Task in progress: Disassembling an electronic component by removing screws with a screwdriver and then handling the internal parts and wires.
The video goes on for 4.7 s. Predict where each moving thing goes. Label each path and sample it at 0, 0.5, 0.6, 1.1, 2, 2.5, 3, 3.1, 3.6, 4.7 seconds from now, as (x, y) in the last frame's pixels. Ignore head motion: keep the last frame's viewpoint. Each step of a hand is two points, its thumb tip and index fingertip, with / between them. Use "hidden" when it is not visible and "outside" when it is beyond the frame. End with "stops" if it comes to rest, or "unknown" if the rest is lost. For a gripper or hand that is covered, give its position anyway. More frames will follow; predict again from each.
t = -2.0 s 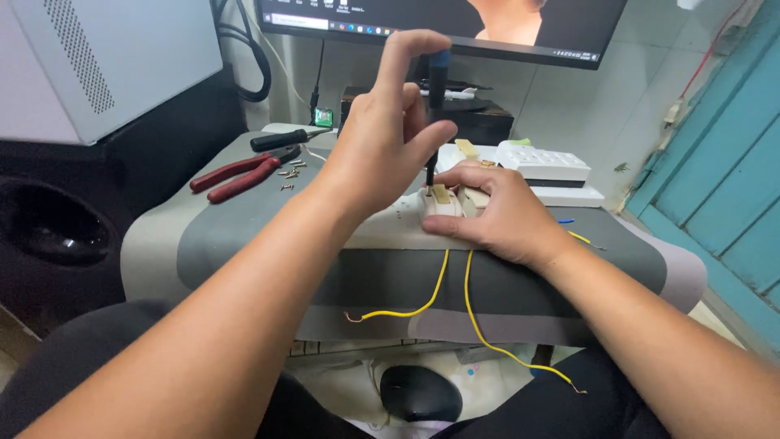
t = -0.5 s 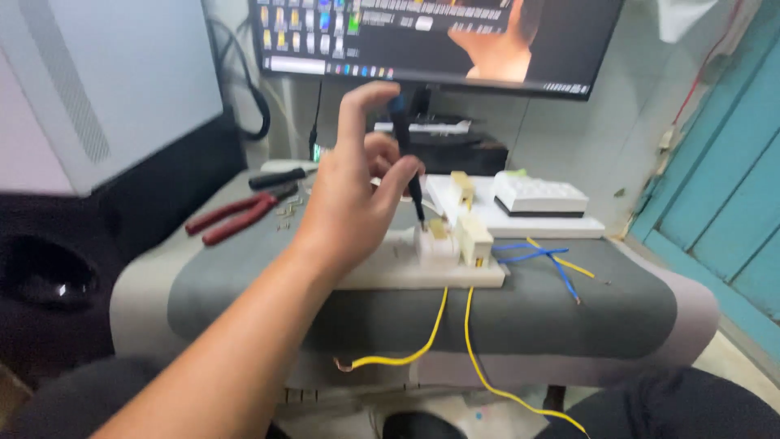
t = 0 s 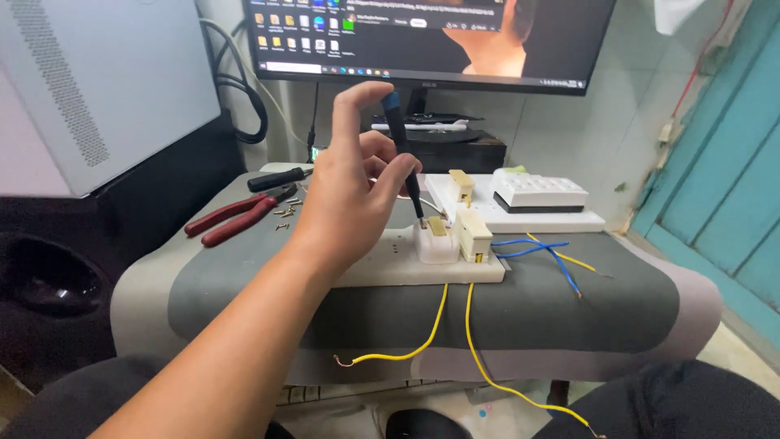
black screwdriver with blue cap: (406, 159) (416, 157) (416, 157) (417, 155) (413, 159) (410, 160) (412, 161) (414, 160) (413, 158) (425, 157)
left hand: (408, 162)/(391, 100) (414, 167)/(412, 95) (424, 171)/(417, 95) (419, 157)/(422, 90) (412, 154)/(412, 94) (407, 155)/(406, 96) (426, 158)/(409, 97) (411, 156)/(412, 98) (429, 159)/(409, 98) (429, 155)/(427, 92)

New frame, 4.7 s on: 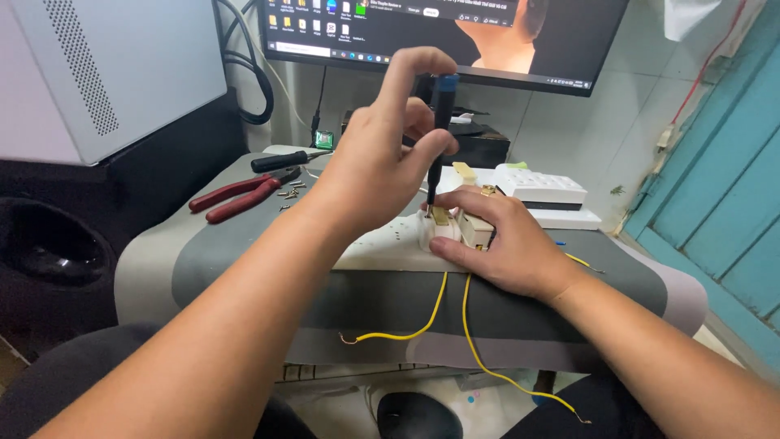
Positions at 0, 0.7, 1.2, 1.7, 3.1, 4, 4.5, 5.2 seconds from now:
black screwdriver with blue cap: (439, 140) (430, 136) (423, 138) (436, 138) (431, 136) (417, 126) (420, 170) (431, 174)
left hand: (443, 139)/(445, 75) (441, 133)/(436, 72) (439, 130)/(422, 74) (444, 138)/(450, 74) (439, 136)/(436, 71) (424, 131)/(404, 46) (428, 207)/(434, 184) (427, 206)/(438, 175)

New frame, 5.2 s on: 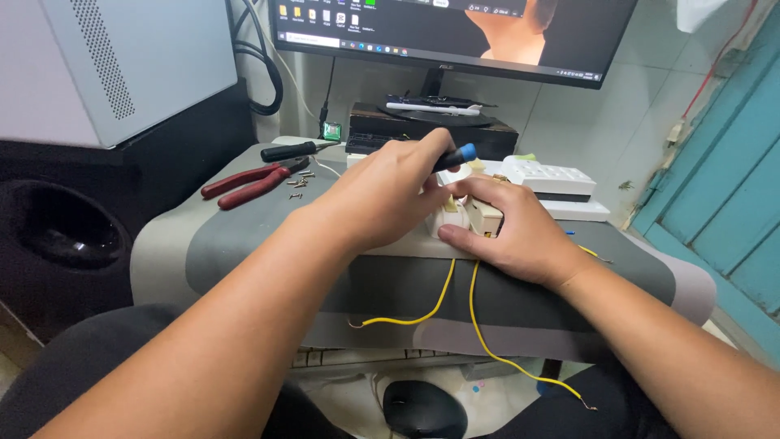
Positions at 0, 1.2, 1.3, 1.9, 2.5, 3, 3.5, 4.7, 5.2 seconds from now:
black screwdriver with blue cap: (441, 162) (294, 119) (294, 123) (404, 70) (467, 129) (476, 133) (481, 133) (475, 132) (473, 131)
left hand: (437, 194)/(448, 164) (295, 156)/(304, 143) (294, 161)/(302, 151) (411, 84)/(401, 81) (478, 124)/(474, 62) (470, 126)/(496, 69) (475, 133)/(499, 68) (475, 126)/(487, 71) (479, 126)/(486, 70)
right hand: (441, 230)/(444, 193) (440, 230)/(436, 192) (439, 230)/(437, 192) (448, 228)/(443, 202) (446, 227)/(462, 215) stops

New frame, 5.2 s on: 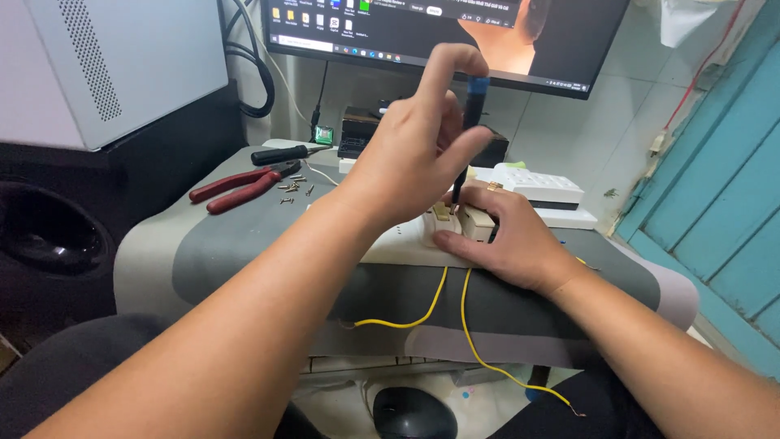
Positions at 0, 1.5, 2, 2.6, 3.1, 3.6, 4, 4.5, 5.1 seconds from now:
right hand: (437, 236)/(452, 222) (438, 235)/(447, 222) (438, 237)/(452, 224) (439, 236)/(450, 222) (441, 234)/(448, 215) (441, 232)/(461, 220) (443, 230)/(449, 207) (443, 228)/(452, 212) (443, 225)/(449, 204)

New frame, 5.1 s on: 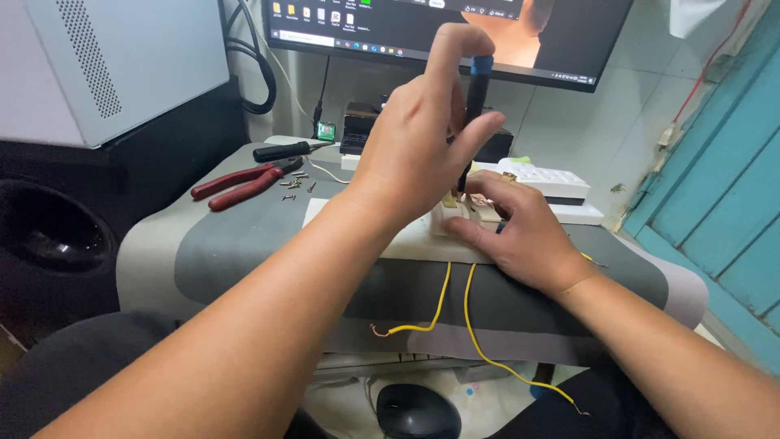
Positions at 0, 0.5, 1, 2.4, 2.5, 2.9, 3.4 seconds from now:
black screwdriver with blue cap: (470, 127) (469, 127) (470, 124) (427, 104) (432, 137) (420, 108) (391, 129)
small white switch with beige lever: (450, 213) (449, 213) (448, 212) (442, 210) (446, 213) (438, 210) (439, 202)
white mounting board with fuse holder and wires: (409, 240) (409, 240) (408, 238) (402, 229) stops
left hand: (488, 125)/(485, 58) (477, 122)/(484, 59) (479, 124)/(486, 57) (428, 125)/(439, 94) (457, 185)/(446, 132) (432, 102)/(430, 126) (393, 109)/(374, 104)
right hand: (446, 220)/(452, 198) (446, 220)/(451, 196) (444, 219)/(453, 197) (442, 239)/(446, 181) (446, 236)/(454, 178) (442, 233)/(451, 188) (449, 226)/(439, 179)

